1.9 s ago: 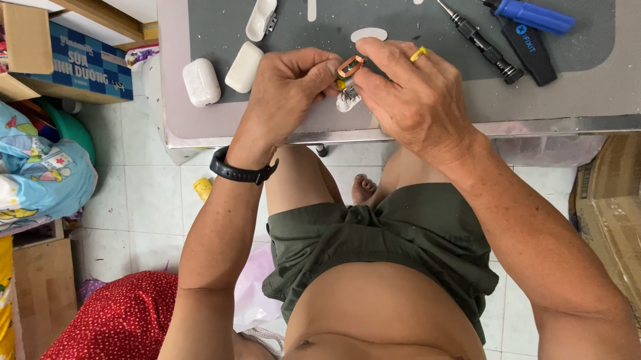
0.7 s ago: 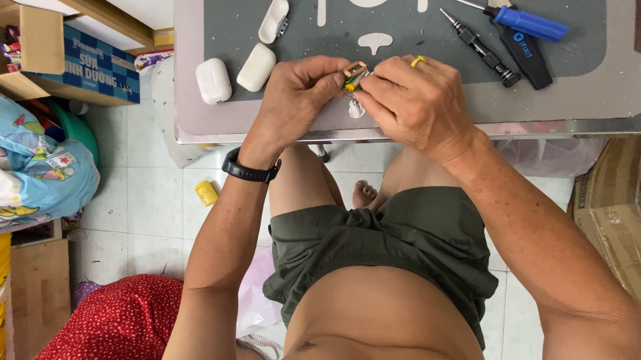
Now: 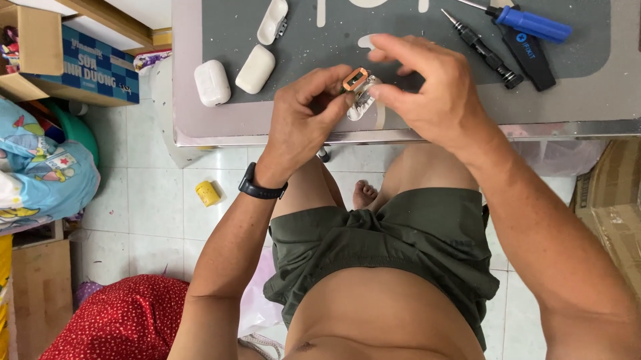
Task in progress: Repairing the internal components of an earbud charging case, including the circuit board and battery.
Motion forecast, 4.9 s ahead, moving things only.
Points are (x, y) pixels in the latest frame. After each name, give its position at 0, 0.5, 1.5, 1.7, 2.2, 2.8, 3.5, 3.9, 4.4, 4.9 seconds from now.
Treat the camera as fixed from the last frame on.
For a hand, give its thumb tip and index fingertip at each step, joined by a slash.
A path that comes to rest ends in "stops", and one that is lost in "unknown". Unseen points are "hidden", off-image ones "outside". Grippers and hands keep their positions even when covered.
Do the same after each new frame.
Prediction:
earbud case internals (green circuit board, copper coil, white frame): (361, 92) (360, 93) (364, 91) (366, 93) (365, 94) (366, 96) (369, 86) (372, 88) stops
left hand: (350, 102)/(355, 75) (351, 104)/(359, 83) (349, 103)/(358, 78) (349, 108)/(357, 85) (347, 114)/(357, 93) (352, 113)/(358, 86) (354, 98)/(355, 65) (359, 106)/(367, 89) stops
right hand: (376, 90)/(369, 44) (372, 90)/(363, 66) (378, 100)/(373, 81) (379, 98)/(374, 80) (383, 104)/(372, 73) (380, 99)/(375, 82) (384, 89)/(379, 60) (386, 90)/(377, 50) (387, 93)/(383, 80) (393, 93)/(386, 79)

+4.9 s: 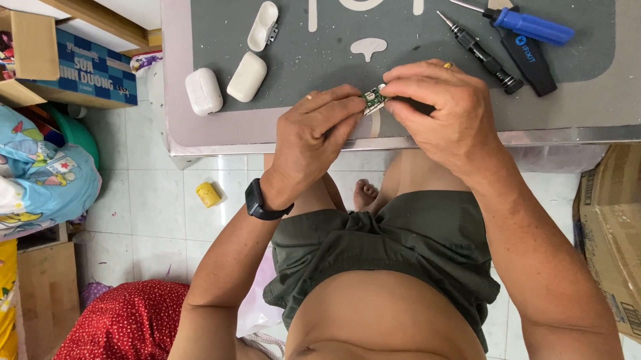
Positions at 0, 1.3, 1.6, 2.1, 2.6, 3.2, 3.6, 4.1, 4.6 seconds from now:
earbud case internals (green circuit board, copper coil, white frame): (374, 99) (364, 96) (371, 107) (340, 111) (331, 116) (329, 103) (335, 103) (344, 100) (345, 96)
blue-handled screwdriver: (524, 23) (524, 23) (524, 23) (524, 23) (524, 23) (524, 42) (446, 87) (439, 110) (445, 81)
black precision screwdriver: (483, 54) (483, 54) (483, 54) (483, 54) (448, 81) (425, 74) stops
left hand: (358, 118)/(364, 101) (371, 125)/(361, 78) (341, 115)/(372, 82) (340, 126)/(346, 93) (328, 128)/(338, 104) (327, 114)/(332, 92) (329, 115)/(330, 73) (329, 114)/(330, 72) (340, 108)/(343, 92)
right hand: (393, 101)/(386, 88) (391, 113)/(385, 67) (418, 94)/(409, 62) (524, 83)/(538, 58) (491, 83)/(499, 71) (480, 92)/(500, 63) (437, 104)/(454, 85) (463, 115)/(463, 96) (437, 104)/(449, 78)

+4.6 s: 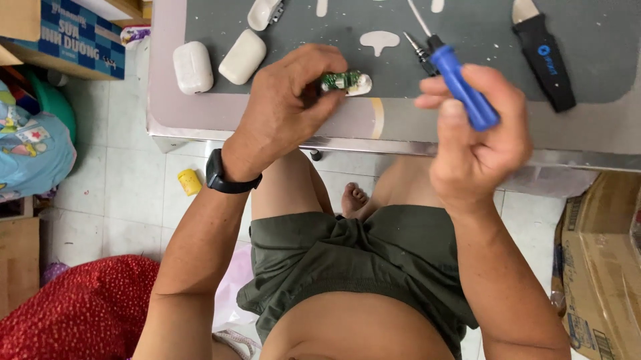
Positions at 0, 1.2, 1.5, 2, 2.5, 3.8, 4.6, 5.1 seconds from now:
earbud case internals (green circuit board, copper coil, white frame): (345, 83) (352, 100) (350, 103) (352, 107) (352, 107) (344, 96) (334, 104) (327, 105)
blue-handled screwdriver: (455, 75) (406, 80) (420, 84) (462, 117) (407, 120) (387, 98) (383, 99) (363, 99)
left hand: (338, 96)/(342, 77) (328, 120)/(347, 98) (335, 126)/(343, 95) (330, 124)/(349, 105) (331, 125)/(345, 104) (332, 113)/(341, 77) (330, 122)/(356, 70) (325, 121)/(349, 59)
right hand: (443, 99)/(459, 71) (395, 92)/(406, 64) (402, 95)/(413, 65) (511, 99)/(466, 103) (380, 123)/(382, 105) (366, 120)/(360, 92) (360, 120)/(352, 102) (354, 115)/(354, 86)

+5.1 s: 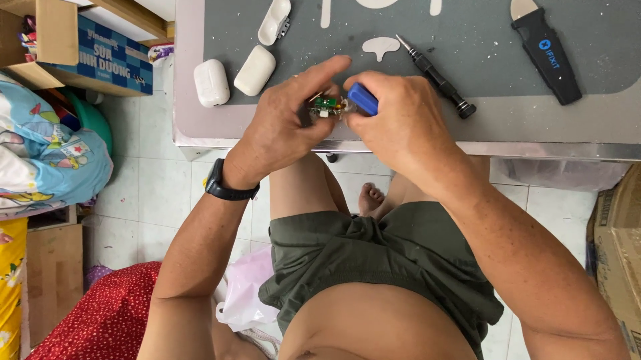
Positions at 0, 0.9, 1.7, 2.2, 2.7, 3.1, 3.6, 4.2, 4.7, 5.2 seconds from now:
earbud case internals (green circuit board, copper coil, white frame): (327, 106) (347, 101) (341, 89) (344, 88) (346, 85) (345, 87) (344, 85) (338, 88) (344, 90) (339, 84)
blue-handled screwdriver: (363, 99) (384, 121) (387, 74) (389, 67) (384, 70) (384, 74) (394, 61) (373, 67) (380, 51) (372, 85)
left hand: (326, 122)/(345, 61) (307, 105)/(302, 52) (321, 97)/(326, 81) (322, 95)/(329, 89) (322, 95)/(327, 89) (325, 88)/(331, 83) (324, 77)/(333, 76) (321, 73)/(332, 72) (336, 89)/(344, 73) (326, 72)/(338, 70)
right hand: (354, 115)/(353, 87) (367, 111)/(371, 103) (366, 81)/(364, 61) (374, 85)/(368, 68) (371, 90)/(364, 61) (363, 88)/(362, 62) (365, 77)/(369, 60) (348, 81)/(349, 55) (350, 70)/(352, 60) (361, 88)/(358, 67)

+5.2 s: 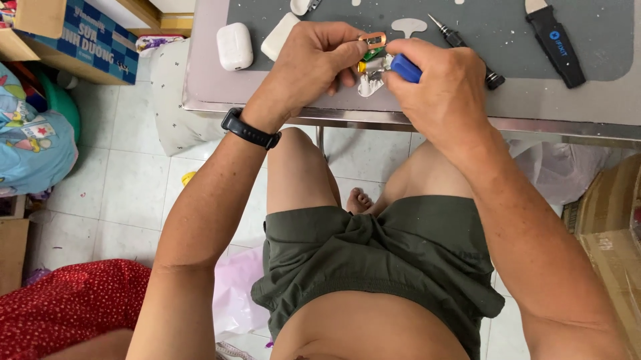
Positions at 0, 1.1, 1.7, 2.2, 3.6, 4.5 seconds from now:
earbud case internals (green circuit board, copper coil, white frame): (373, 64) (376, 65) (372, 64) (379, 64) (381, 70) (383, 76)
blue-handled screwdriver: (405, 68) (408, 77) (398, 83) (405, 81) (415, 54) (415, 56)
left hand: (364, 50)/(373, 51) (365, 51)/(374, 51) (363, 53)/(372, 52) (366, 75)/(381, 48) (373, 78)/(382, 54) (374, 80)/(383, 62)
right hand: (393, 70)/(394, 49) (387, 75)/(391, 58) (386, 76)/(382, 63) (398, 64)/(392, 49) (397, 66)/(406, 54) (394, 71)/(393, 50)

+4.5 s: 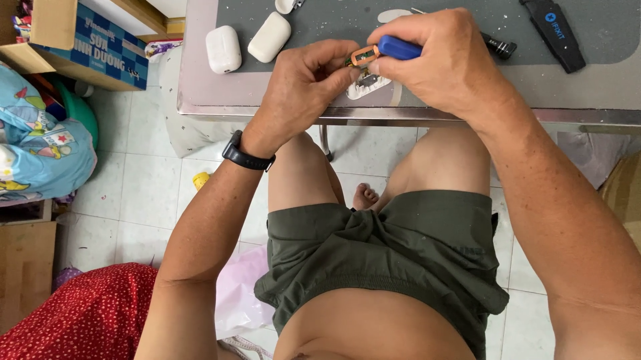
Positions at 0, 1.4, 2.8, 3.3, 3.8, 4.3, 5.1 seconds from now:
earbud case internals (green circuit board, copper coil, white frame): (366, 71) (351, 81) (359, 81) stops
blue-handled screwdriver: (398, 48) (377, 93) (396, 95) (394, 94) (397, 97) (397, 99) (404, 99)
left hand: (357, 76)/(364, 56) (339, 91)/(342, 66) (346, 101)/(347, 78) (344, 104)/(344, 74) (348, 97)/(343, 75) (344, 99)/(345, 74) (340, 101)/(354, 74)
right hand: (378, 65)/(374, 43) (373, 68)/(373, 68) (380, 79)/(371, 69) (379, 78)/(370, 68) (382, 78)/(371, 72) (379, 84)/(371, 73) (397, 79)/(385, 66)

